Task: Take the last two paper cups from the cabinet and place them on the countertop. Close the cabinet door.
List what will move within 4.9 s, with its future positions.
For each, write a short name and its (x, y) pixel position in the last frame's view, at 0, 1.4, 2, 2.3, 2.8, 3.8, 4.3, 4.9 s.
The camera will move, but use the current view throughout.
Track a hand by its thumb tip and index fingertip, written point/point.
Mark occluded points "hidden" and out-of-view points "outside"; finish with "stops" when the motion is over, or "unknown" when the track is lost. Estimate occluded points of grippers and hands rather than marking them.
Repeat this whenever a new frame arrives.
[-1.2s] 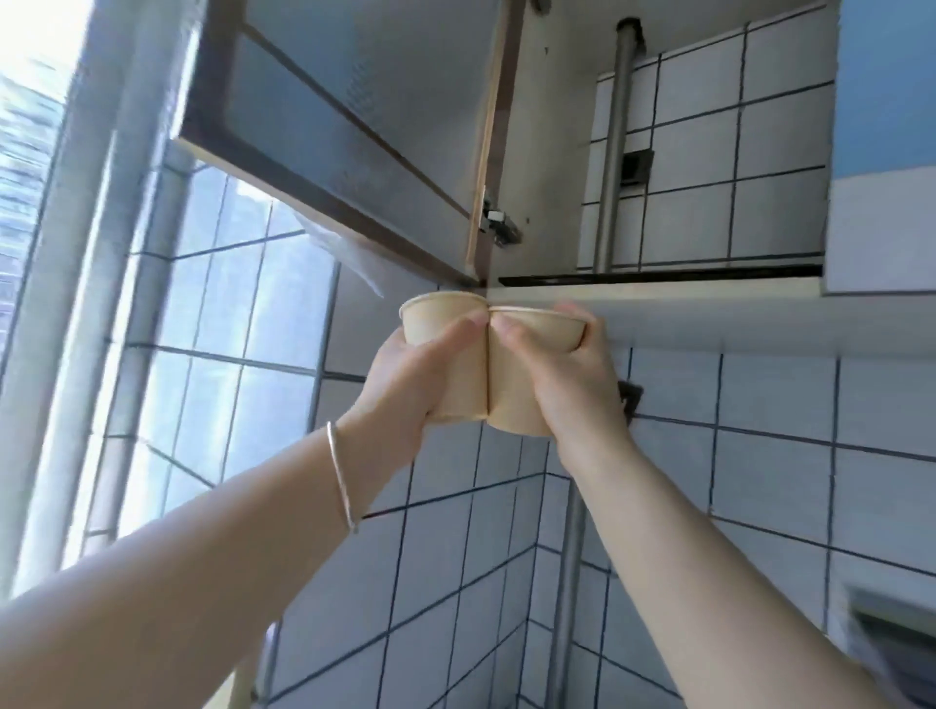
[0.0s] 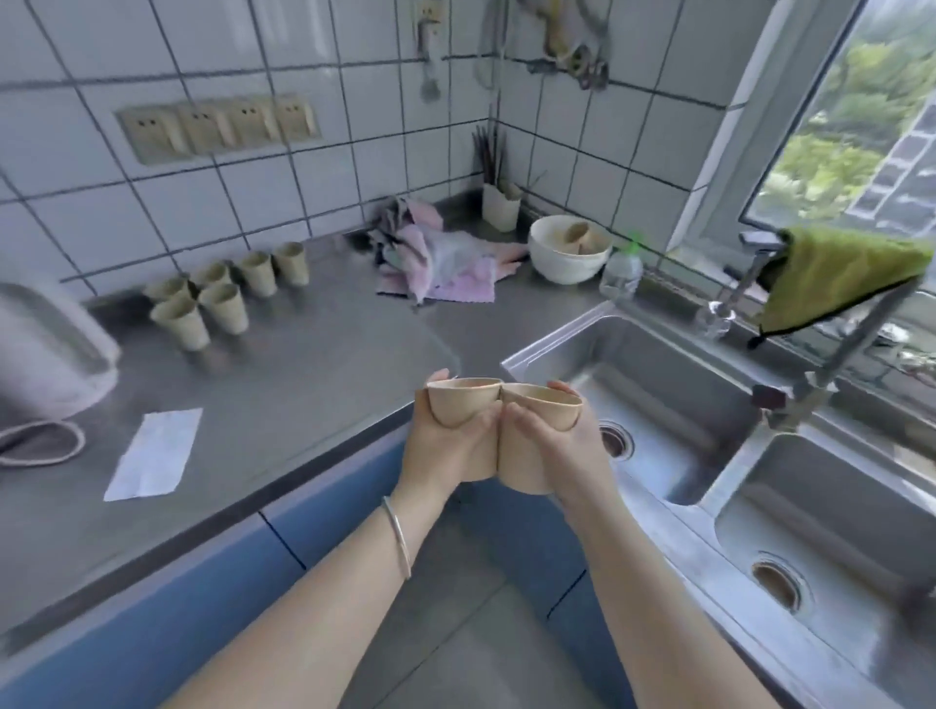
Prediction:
beige paper cup: (465, 425) (258, 262) (264, 270) (268, 278) (270, 280) hidden hidden hidden
beige paper cup: (535, 434) (292, 253) (299, 257) (302, 264) (303, 267) hidden hidden hidden
left hand: (496, 403)/(451, 366) (290, 275)/(269, 283) (292, 296)/(257, 283) (296, 303)/(263, 305) (334, 321)/(326, 309) outside unknown
right hand: (503, 408)/(540, 379) (283, 279)/(300, 264) (297, 284)/(308, 264) (302, 293)/(316, 274) (355, 308)/(371, 300) outside unknown

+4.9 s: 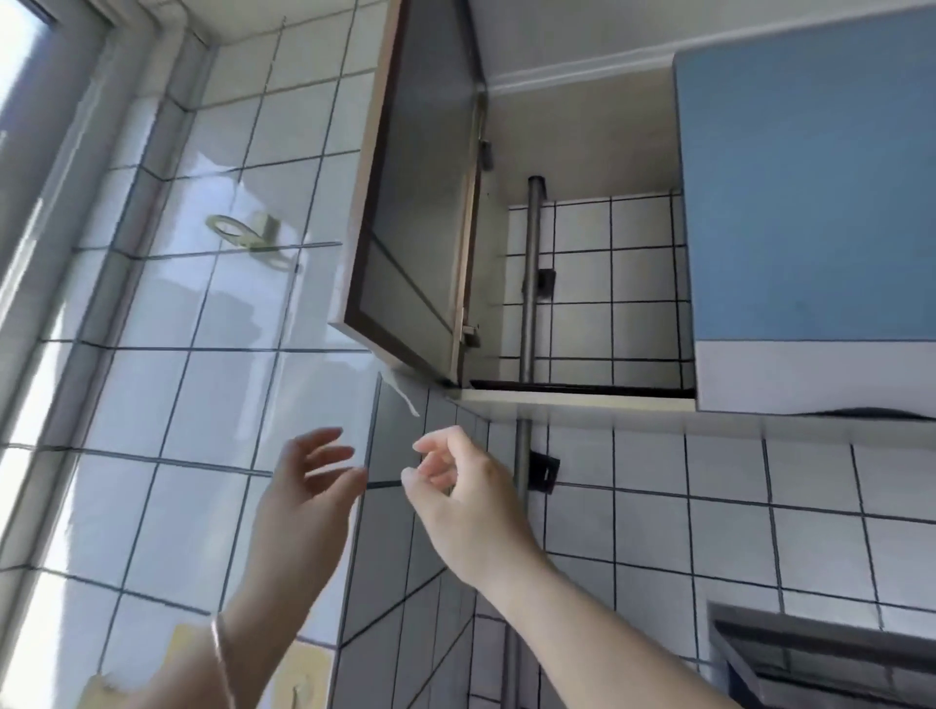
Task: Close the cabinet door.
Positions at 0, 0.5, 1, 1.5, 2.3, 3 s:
blue and white cabinet door: (417, 190) (421, 215) (474, 253) (576, 275) (567, 295) (567, 306)
left hand: (362, 465)/(353, 428) (401, 374)/(397, 328) (485, 382)/(468, 333) (587, 430)/(588, 376) (610, 442)/(614, 405) (608, 448)/(613, 401)
right hand: (408, 459)/(411, 439) (383, 351)/(392, 319) (442, 360)/(459, 322) (632, 384)/(650, 368) (658, 443)/(677, 383) (657, 441)/(682, 411)

